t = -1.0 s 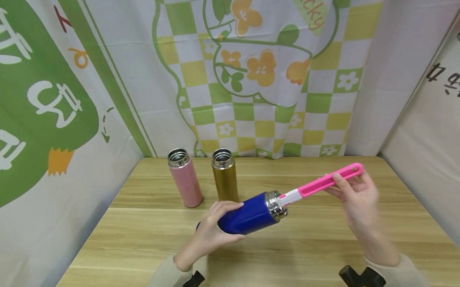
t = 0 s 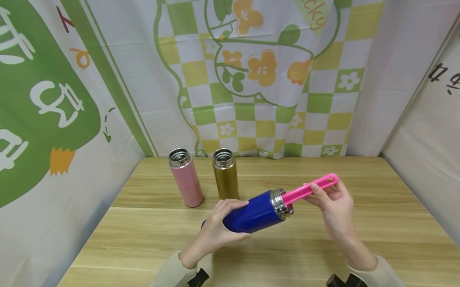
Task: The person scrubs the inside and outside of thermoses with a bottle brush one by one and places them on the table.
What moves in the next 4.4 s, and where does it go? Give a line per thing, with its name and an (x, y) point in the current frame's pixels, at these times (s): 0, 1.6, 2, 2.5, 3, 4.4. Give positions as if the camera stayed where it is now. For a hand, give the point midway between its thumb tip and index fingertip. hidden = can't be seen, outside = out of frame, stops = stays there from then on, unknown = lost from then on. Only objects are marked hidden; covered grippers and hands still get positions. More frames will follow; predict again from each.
blue thermos: (248, 215) (237, 222) (234, 224) (228, 225) (222, 221) (228, 223)
pink-handled yellow sponge bottle brush: (287, 199) (315, 190) (323, 189) (334, 185) (345, 182) (331, 178)
left hand: (242, 218) (233, 223) (231, 225) (223, 225) (215, 222) (222, 225)
right hand: (306, 182) (349, 168) (356, 167) unknown

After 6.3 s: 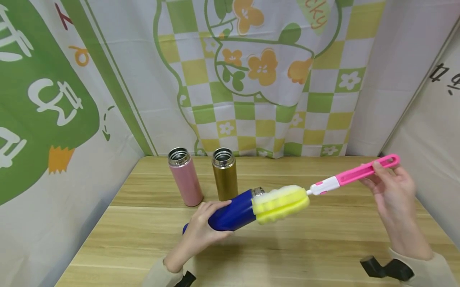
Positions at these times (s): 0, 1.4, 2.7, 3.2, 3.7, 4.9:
blue thermos: (226, 217) (226, 214) (243, 220) (248, 217) (249, 209) (248, 207)
pink-handled yellow sponge bottle brush: (329, 184) (339, 181) (318, 170) (311, 167) (309, 177) (303, 209)
left hand: (226, 216) (218, 210) (228, 199) (230, 195) (228, 189) (230, 187)
right hand: (366, 161) (376, 167) (357, 162) (349, 159) (345, 165) (330, 176)

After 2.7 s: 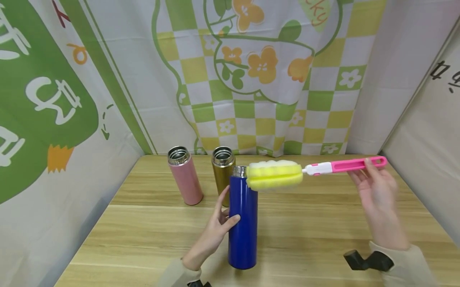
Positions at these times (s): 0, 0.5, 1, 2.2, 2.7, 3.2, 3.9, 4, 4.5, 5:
blue thermos: (243, 218) (248, 216) (248, 208) (248, 205) (250, 212) (249, 217) (247, 216) (247, 215) (249, 217) (251, 221)
pink-handled yellow sponge bottle brush: (318, 168) (311, 166) (309, 176) (303, 208) (310, 179) (314, 163) (321, 164) (323, 163) (321, 164) (316, 165)
left hand: (228, 198) (230, 194) (228, 188) (230, 186) (232, 191) (232, 194) (235, 196) (233, 196) (232, 194) (236, 197)
right hand: (357, 160) (349, 158) (345, 164) (330, 175) (342, 159) (350, 153) (359, 156) (361, 156) (360, 157) (354, 156)

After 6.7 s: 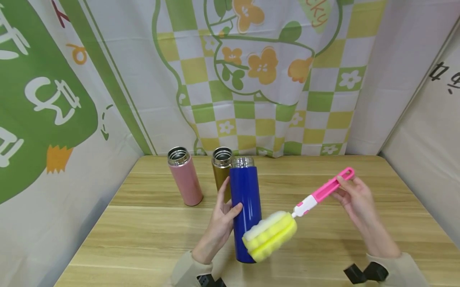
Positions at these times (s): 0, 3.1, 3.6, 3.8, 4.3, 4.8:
pink-handled yellow sponge bottle brush: (303, 207) (320, 168) (317, 166) (317, 169) (313, 186) (309, 207)
right hand: (329, 176) (356, 158) (353, 157) (352, 159) (345, 166) (332, 175)

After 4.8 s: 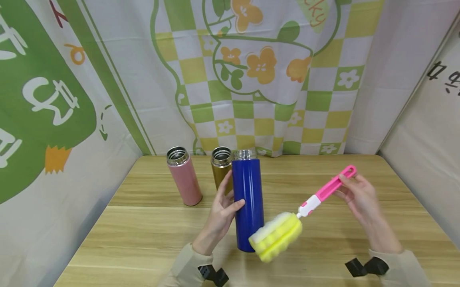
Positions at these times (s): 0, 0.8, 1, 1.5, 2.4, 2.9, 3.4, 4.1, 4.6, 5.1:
blue thermos: (249, 201) (249, 206) (249, 209) (248, 210) (245, 208) (245, 208) (249, 212) (249, 209) (245, 201) (246, 201)
pink-handled yellow sponge bottle brush: (308, 206) (310, 182) (312, 177) (313, 164) (319, 165) (323, 165) (323, 164) (314, 171) (308, 196) (304, 212)
right hand: (331, 174) (338, 159) (342, 156) (347, 153) unknown

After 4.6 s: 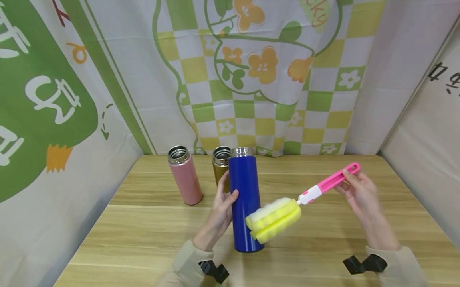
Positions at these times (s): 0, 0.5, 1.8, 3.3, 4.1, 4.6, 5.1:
blue thermos: (246, 200) (247, 200) (248, 210) (228, 183) (228, 172) (231, 172) (234, 171)
pink-handled yellow sponge bottle brush: (308, 196) (304, 212) hidden (319, 183) (307, 190) (301, 188) (291, 193)
left hand: (228, 179) (229, 179) (233, 189) (209, 168) (210, 162) (211, 163) (217, 163)
right hand: (334, 170) (324, 175) unknown

